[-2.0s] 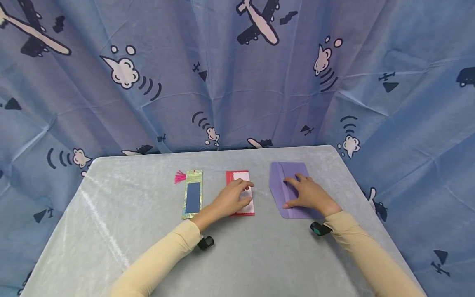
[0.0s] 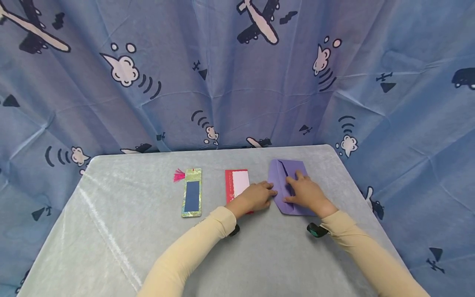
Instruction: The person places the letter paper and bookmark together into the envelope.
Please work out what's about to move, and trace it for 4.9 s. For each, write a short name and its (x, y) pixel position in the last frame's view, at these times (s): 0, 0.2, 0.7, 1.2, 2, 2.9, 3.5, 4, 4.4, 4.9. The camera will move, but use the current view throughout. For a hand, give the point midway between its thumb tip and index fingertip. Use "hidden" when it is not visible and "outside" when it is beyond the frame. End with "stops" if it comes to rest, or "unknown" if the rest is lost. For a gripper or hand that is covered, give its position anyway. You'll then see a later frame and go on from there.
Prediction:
right hand: (293, 190) (296, 188) (294, 187) (291, 189) (291, 187) (292, 186) (293, 187) (292, 187) (296, 183) (298, 181)

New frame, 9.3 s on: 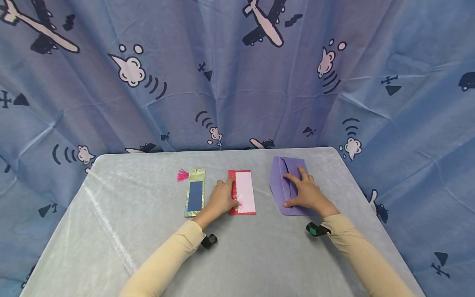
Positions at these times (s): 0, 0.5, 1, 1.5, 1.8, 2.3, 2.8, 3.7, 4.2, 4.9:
red and pink letter paper: (242, 192) (243, 193) (244, 191) (251, 187) (258, 192) (262, 191) (266, 186) (267, 183) (270, 183) (273, 181)
left hand: (245, 191) (246, 193) (248, 191) (255, 187) (262, 192) (266, 191) (271, 186) (272, 183) (274, 183) (277, 181)

